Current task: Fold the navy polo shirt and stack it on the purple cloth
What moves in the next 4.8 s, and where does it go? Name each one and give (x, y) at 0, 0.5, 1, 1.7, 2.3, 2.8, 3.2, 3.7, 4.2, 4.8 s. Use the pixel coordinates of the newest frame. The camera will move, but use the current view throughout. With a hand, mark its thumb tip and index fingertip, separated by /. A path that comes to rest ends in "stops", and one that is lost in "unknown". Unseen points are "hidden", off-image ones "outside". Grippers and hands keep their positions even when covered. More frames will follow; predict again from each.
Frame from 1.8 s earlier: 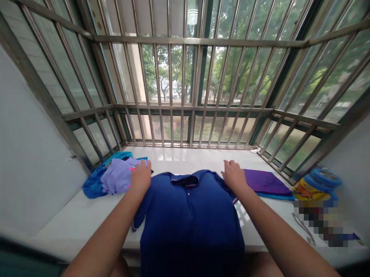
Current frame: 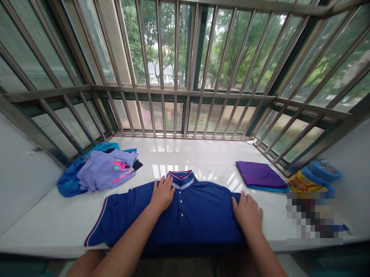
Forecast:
navy polo shirt: (180, 221) (184, 220) (184, 219) (182, 218) (180, 210) (182, 218) (185, 217) (182, 218) (186, 216) (186, 216)
left hand: (172, 187)/(173, 177) (194, 186)/(194, 175) (194, 185)/(193, 173) (197, 181)/(195, 170) (157, 180)/(153, 175) (130, 197)/(128, 196) (139, 238)/(142, 219) (131, 234)/(138, 226) (128, 231)/(137, 223) (153, 188)/(153, 180)
right hand: (235, 197)/(241, 192) (257, 200)/(261, 206) (206, 225)/(201, 207) (222, 198)/(224, 191) (210, 187)/(214, 178) (210, 187)/(214, 178) unknown

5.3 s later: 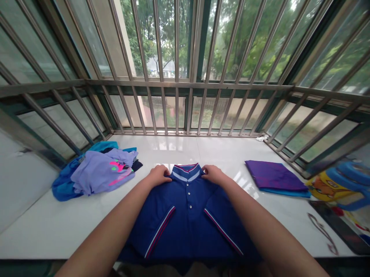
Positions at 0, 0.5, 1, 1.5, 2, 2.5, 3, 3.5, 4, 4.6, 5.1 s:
navy polo shirt: (190, 219) (192, 233) (189, 226) (188, 216) (189, 214) (189, 216) (191, 214) (190, 225) (190, 223) (190, 212) (188, 210)
left hand: (170, 180)/(168, 176) (143, 202)/(157, 196) (144, 183)/(147, 184) (144, 174)/(148, 175) (159, 175)/(163, 174) (155, 169)/(158, 169) (155, 165)/(155, 164) (137, 214)/(146, 211) (164, 202)/(166, 187) (167, 177)/(161, 166) (164, 167)/(164, 160)
right hand: (204, 175)/(202, 171) (229, 202)/(220, 201) (231, 184)/(226, 184) (234, 179)/(227, 178) (201, 190)/(199, 186) (212, 182)/(210, 182) (226, 166)/(224, 165) (247, 211)/(236, 208) (214, 200)/(212, 185) (210, 175)/(212, 166) (212, 170)/(212, 159)

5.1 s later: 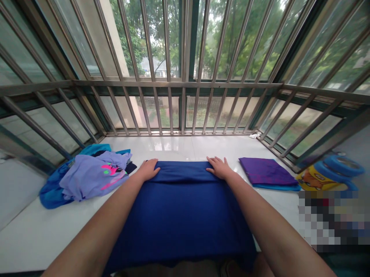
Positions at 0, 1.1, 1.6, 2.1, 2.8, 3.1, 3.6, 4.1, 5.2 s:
navy polo shirt: (184, 209) (181, 221) (179, 222) (181, 237) (182, 208) (196, 208) (189, 209) (183, 222) (269, 167)
left hand: (159, 168)/(159, 160) (128, 245)/(134, 224) (113, 256)/(109, 250) (103, 260)/(106, 241) (139, 216)/(142, 205) (116, 220)/(118, 211) (120, 223)/(123, 217) (121, 222)/(123, 218) (132, 216)/(131, 209)
right hand: (207, 169)/(207, 158) (247, 235)/(247, 234) (254, 242)/(260, 244) (269, 258)/(266, 252) (235, 211)/(243, 211) (252, 202)/(252, 209) (167, 209)/(165, 207) (163, 258)/(156, 255) (302, 145)/(300, 146)

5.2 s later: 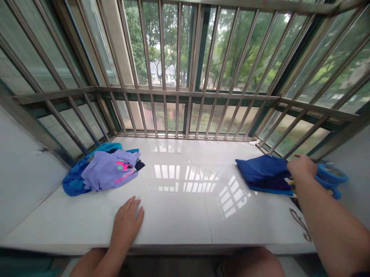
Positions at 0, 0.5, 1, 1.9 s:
lavender shirt with pink print: (110, 169) (110, 169) (110, 169) (175, 226)
left hand: (140, 208)/(139, 201) (140, 209)/(140, 202) (135, 191)/(133, 183) (161, 248)/(165, 233)
right hand: (293, 153)/(291, 154) (215, 203)/(215, 194) (212, 208)/(212, 199) (180, 245)/(178, 228)

